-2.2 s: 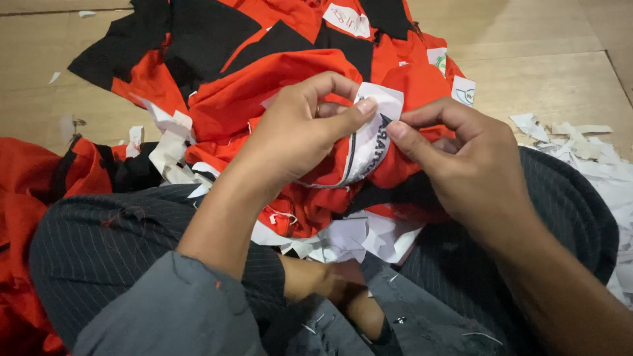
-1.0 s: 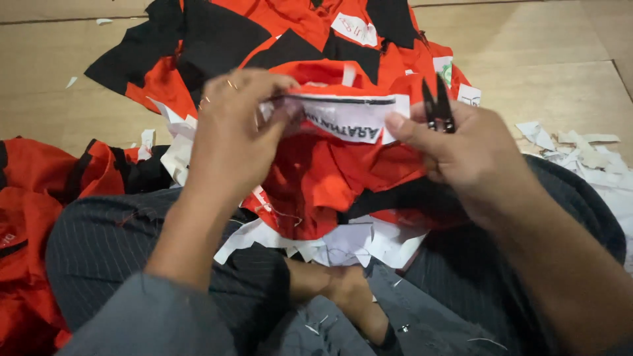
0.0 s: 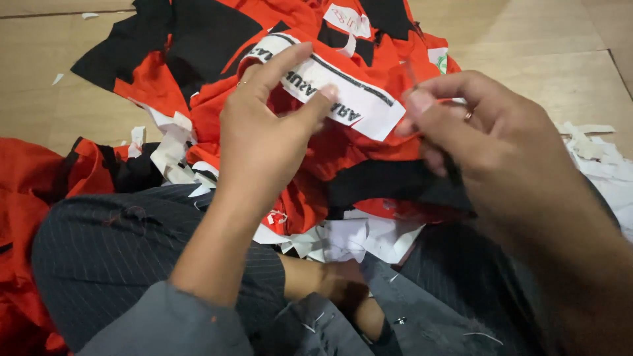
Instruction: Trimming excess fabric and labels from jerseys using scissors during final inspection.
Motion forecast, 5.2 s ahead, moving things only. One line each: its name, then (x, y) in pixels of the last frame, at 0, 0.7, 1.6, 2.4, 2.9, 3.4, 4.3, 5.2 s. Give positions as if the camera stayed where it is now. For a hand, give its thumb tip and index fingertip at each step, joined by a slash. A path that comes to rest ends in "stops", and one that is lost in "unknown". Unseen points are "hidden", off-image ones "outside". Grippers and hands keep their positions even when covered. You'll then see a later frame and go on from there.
red and black jersey with embroidered lettering: (331, 148) (335, 153) (335, 153) (336, 156) stops
black thread snips: (435, 124) (397, 151) (400, 146) (398, 146) (401, 143) (385, 128) (390, 151) (371, 141)
left hand: (329, 88)/(314, 47) (342, 116)/(305, 54) (342, 116)/(301, 57) (342, 115)/(296, 67) (346, 120)/(304, 66) (340, 120)/(297, 65) (345, 136)/(301, 63) (344, 135)/(298, 66)
right hand: (412, 100)/(406, 107) (402, 124)/(377, 169) (414, 117)/(379, 164) (412, 118)/(378, 165) (414, 117)/(379, 164) (393, 127)/(397, 163) (392, 135)/(378, 180) (382, 148)/(380, 183)

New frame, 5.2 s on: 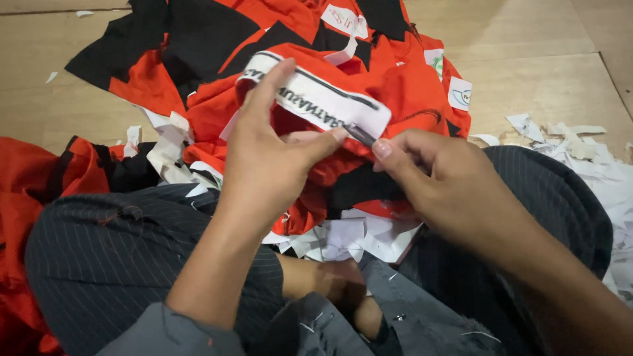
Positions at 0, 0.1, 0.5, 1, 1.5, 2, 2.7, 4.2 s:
red and black jersey with embroidered lettering: (334, 158) (333, 157) (330, 159) (333, 161) (332, 160) (337, 150) (310, 143) (344, 151)
black thread snips: (368, 139) (369, 138) (400, 134) (393, 135) (396, 110) (409, 93) (405, 97) (399, 121)
white backing scrap: hidden hidden hidden hidden hidden (372, 104) (395, 106) (382, 95)
left hand: (341, 133)/(295, 65) (340, 131)/(290, 66) (328, 139)/(287, 73) (353, 126)/(346, 107) (362, 152)/(360, 115) (331, 117)/(345, 92) (359, 121)/(355, 117) (363, 100)/(365, 100)
right hand: (379, 147)/(377, 181) (379, 142)/(377, 181) (372, 142)/(413, 183) (370, 137)/(360, 124) (370, 118)/(379, 145) (381, 95)/(409, 132) (373, 104)/(404, 127) (402, 126)/(401, 131)

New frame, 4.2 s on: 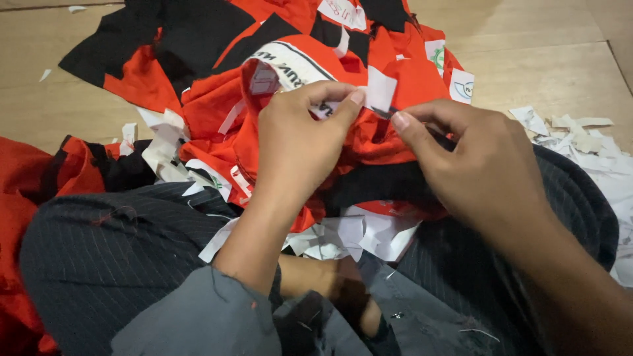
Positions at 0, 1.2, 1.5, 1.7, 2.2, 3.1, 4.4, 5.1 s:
black thread snips: (398, 117) (432, 117) (408, 118) (410, 122) (393, 122) (391, 124) (395, 119) (402, 125)
white backing scrap: (380, 89) (401, 90) (376, 71) stops
left hand: (360, 95)/(362, 95) (353, 121)/(355, 84) (357, 111)/(347, 85) (358, 124)/(347, 86) (371, 141)/(339, 74) (372, 140)/(324, 65) (381, 146)/(329, 72) (376, 152)/(335, 71)
right hand: (400, 121)/(400, 126) (408, 107)/(404, 114) (410, 97)/(436, 163) (388, 129)/(401, 114) (378, 128)/(389, 115) (375, 128)/(385, 117) (381, 129)/(382, 105) (384, 129)/(379, 108)

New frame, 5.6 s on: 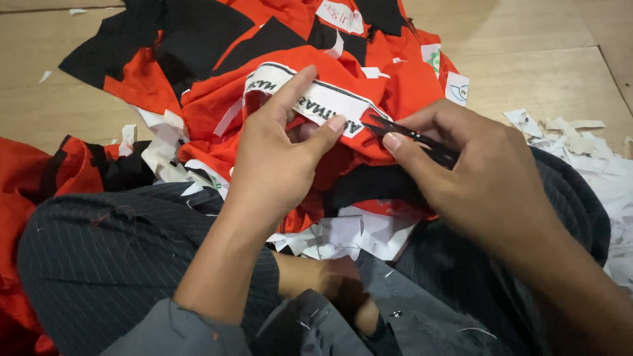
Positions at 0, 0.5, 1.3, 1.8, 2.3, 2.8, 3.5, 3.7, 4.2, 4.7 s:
red and black jersey with embroidered lettering: (334, 153) (333, 153) (331, 151) (331, 150) (333, 155) (322, 158) (319, 160) (317, 159) (318, 148) (335, 148)
black thread snips: (413, 138) (404, 141) (416, 150) (402, 145) (407, 126) (354, 97) (343, 94) (353, 88) (409, 88) (372, 107)
left hand: (339, 120)/(312, 71) (360, 137)/(324, 79) (367, 147)/(339, 80) (368, 149)/(340, 82) (326, 105)/(320, 120) (314, 100)/(319, 104) (310, 97)/(313, 107) (301, 83)/(294, 107) (303, 88)/(308, 74) (326, 88)/(310, 90)
right hand: (394, 140)/(397, 138) (382, 141)/(392, 145) (374, 141)/(391, 147) (373, 138)/(387, 148) (386, 134)/(387, 120) (356, 111)/(343, 85) (344, 108)/(331, 95) (351, 95)/(343, 92) (393, 105)/(385, 77) (370, 122)/(375, 131)

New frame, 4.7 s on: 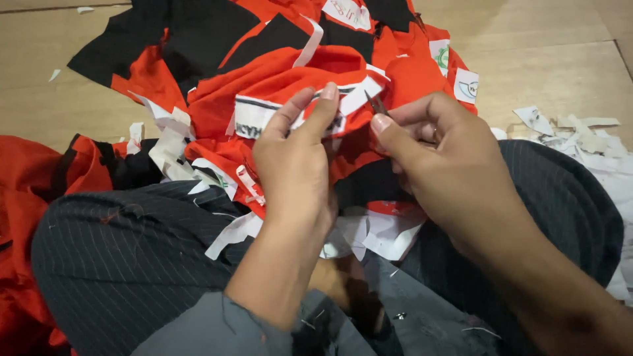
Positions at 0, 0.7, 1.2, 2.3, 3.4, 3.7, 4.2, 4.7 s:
red and black jersey with embroidered lettering: (341, 148) (347, 152) (337, 144) (356, 156) (361, 153) (343, 154) (335, 150) (328, 131)
black thread snips: (379, 107) (450, 96) (427, 90) (446, 71) (413, 90) (439, 70) (419, 106) (487, 65)
left hand: (333, 87)/(316, 89) (332, 109)/(308, 107) (386, 120)/(377, 123) (369, 96)/(374, 101) (380, 107)/(384, 107) (303, 90)/(289, 58) (288, 97)/(291, 152) (269, 42)/(240, 116)
right hand: (376, 122)/(382, 131) (407, 98)/(408, 98) (412, 95)/(409, 82) (421, 67)/(411, 89) (415, 97)/(414, 100) (404, 67)/(394, 71) (378, 130)/(391, 133) (425, 67)/(443, 51)

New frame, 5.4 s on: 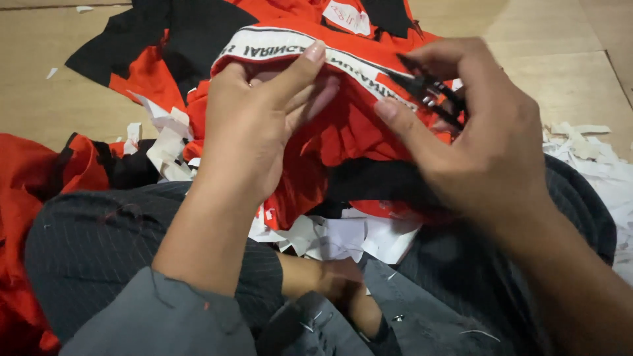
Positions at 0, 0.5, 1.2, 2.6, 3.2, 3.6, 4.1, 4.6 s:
red and black jersey with embroidered lettering: (331, 129) (334, 132) (338, 134) (339, 136) (336, 142) (329, 130) (322, 138) (323, 139)
black thread snips: (427, 91) (410, 102) (405, 96) (408, 95) (392, 112) (422, 82) (415, 68) (426, 80)
left hand: (319, 50)/(311, 47) (328, 56)/(308, 62) (344, 64)/(335, 70) (349, 66)/(342, 70) (335, 89)/(305, 84) (314, 90)/(278, 55) (313, 148)/(304, 143) (369, 197)/(307, 66)
right hand: (384, 106)/(419, 58) (379, 98)/(399, 75) (374, 91)/(388, 79) (378, 90)/(396, 79) (353, 108)/(362, 90) (385, 77)/(395, 69) (372, 79)/(385, 52) (380, 97)/(366, 74)

